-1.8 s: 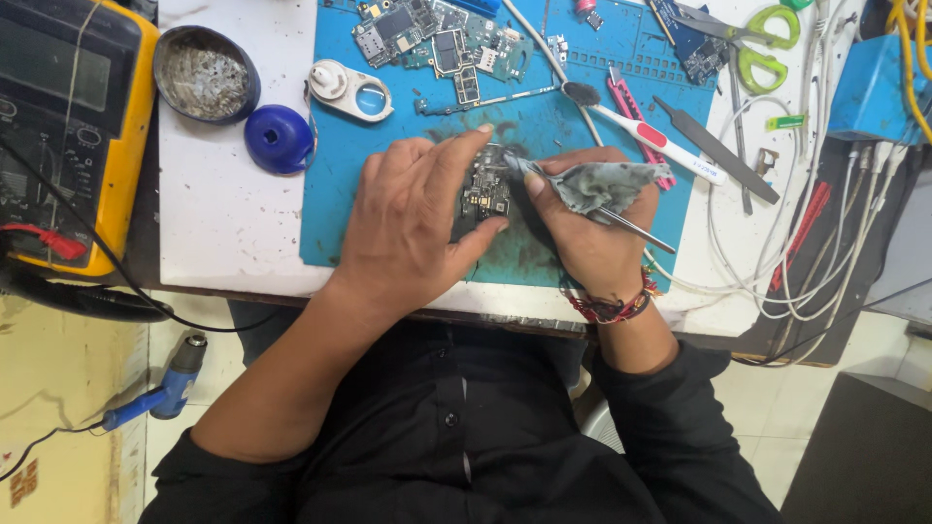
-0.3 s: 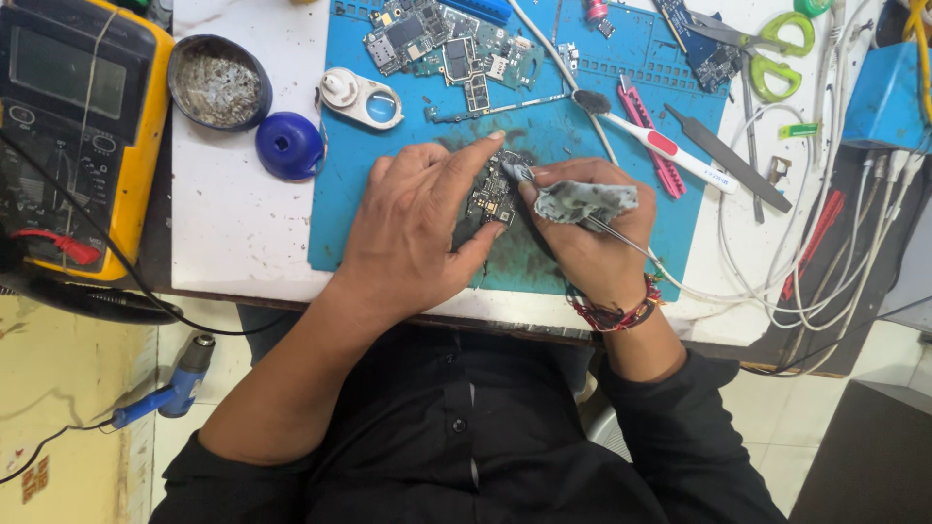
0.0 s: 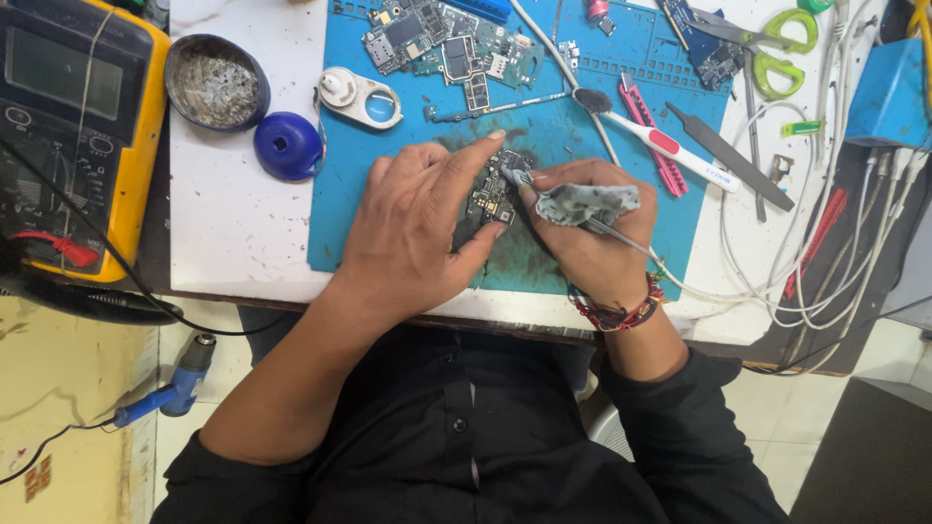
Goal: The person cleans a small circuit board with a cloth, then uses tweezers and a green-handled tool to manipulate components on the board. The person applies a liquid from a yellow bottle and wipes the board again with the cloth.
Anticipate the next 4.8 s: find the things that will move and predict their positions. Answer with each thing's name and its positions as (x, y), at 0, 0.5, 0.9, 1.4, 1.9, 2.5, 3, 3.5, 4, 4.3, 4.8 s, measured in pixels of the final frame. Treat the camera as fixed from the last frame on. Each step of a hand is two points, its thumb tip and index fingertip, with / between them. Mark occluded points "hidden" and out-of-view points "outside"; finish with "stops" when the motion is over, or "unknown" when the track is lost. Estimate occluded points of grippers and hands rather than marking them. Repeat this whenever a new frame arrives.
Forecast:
small dark circuit board: (494, 191) (498, 194) (501, 194) (501, 195) (500, 198) (498, 197) (500, 196) (501, 196) (510, 179) stops
stained grey cloth: (581, 201) (614, 191) (607, 189) (606, 191) (604, 192) (602, 191) (604, 191) (604, 192) (588, 216) (584, 207) (592, 204)
metal tweezers: (599, 226) (622, 221) (615, 219) (614, 223) (614, 225) (612, 224) (614, 224) (614, 223) (611, 245) (616, 225) (623, 221)
left hand: (496, 233)/(496, 132) (497, 233)/(499, 138) (503, 239)/(503, 139) (509, 241)/(501, 138) (507, 239)/(502, 140) (503, 240)/(501, 142) (504, 238)/(502, 140) (503, 238)/(506, 141) (491, 228)/(506, 196) (504, 238)/(511, 211) (507, 239)/(514, 212)
right hand: (527, 197)/(543, 183) (550, 183)/(570, 175) (547, 185)/(565, 177) (543, 185)/(562, 173) (542, 186)/(561, 174) (540, 189)/(560, 177) (540, 188)/(560, 176) (541, 188)/(561, 178) (529, 225)/(537, 210) (675, 202)/(540, 196) (714, 209)/(559, 169)

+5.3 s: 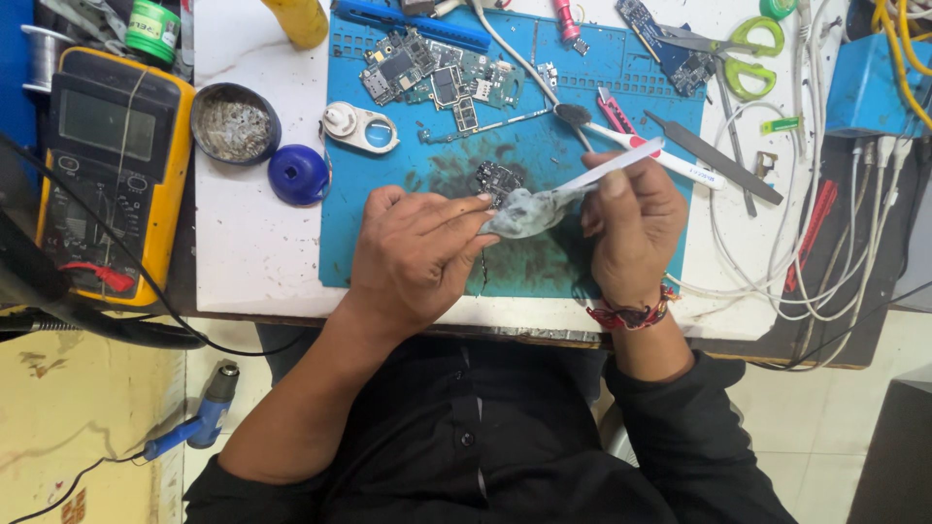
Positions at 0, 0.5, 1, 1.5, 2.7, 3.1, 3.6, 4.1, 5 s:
small dark circuit board: (497, 183) (500, 200) (500, 200) (495, 203) stops
metal tweezers: (594, 176) (695, 161) (640, 183) (590, 207) stops
left hand: (494, 240)/(488, 215) (483, 219)/(469, 229) (508, 227)/(488, 143) (501, 249)/(481, 151) stops
right hand: (620, 173)/(593, 161) (755, 156)/(723, 149) (600, 172)/(604, 172) (548, 201)/(553, 179) stops

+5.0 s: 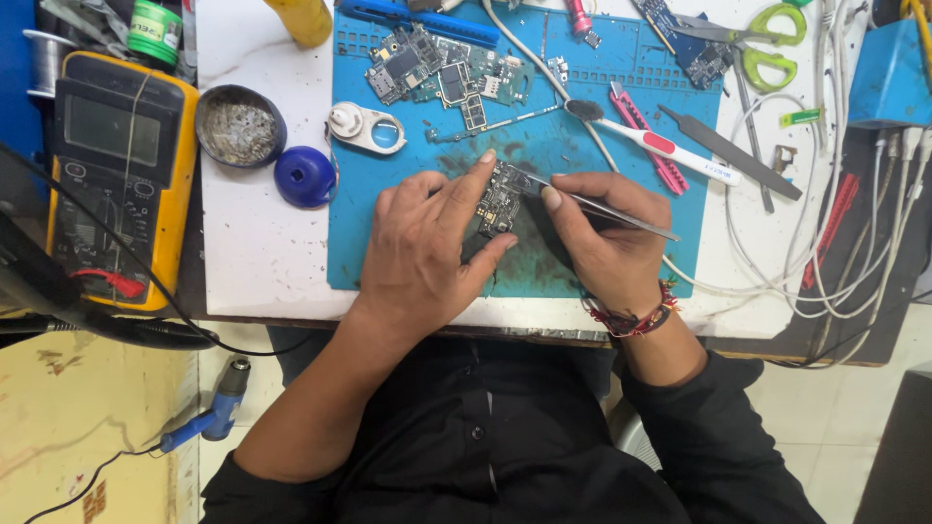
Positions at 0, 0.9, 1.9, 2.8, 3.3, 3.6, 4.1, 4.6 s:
metal tweezers: (596, 204) (596, 205) (595, 203) (619, 230) (596, 228) (591, 231) (604, 229) (593, 236)
left hand: (509, 246)/(488, 152) (510, 246)/(489, 151) (509, 246)/(490, 150) (497, 231)/(502, 163) (495, 233)/(501, 174) (494, 229)/(497, 175) (497, 232)/(500, 168) (487, 225)/(500, 167)
right hand: (555, 193)/(561, 179) (553, 195)/(559, 179) (551, 195)/(557, 179) (576, 197)/(582, 192) (554, 220)/(560, 204) (553, 220)/(559, 207) (565, 217)/(573, 205) (555, 220)/(561, 209)

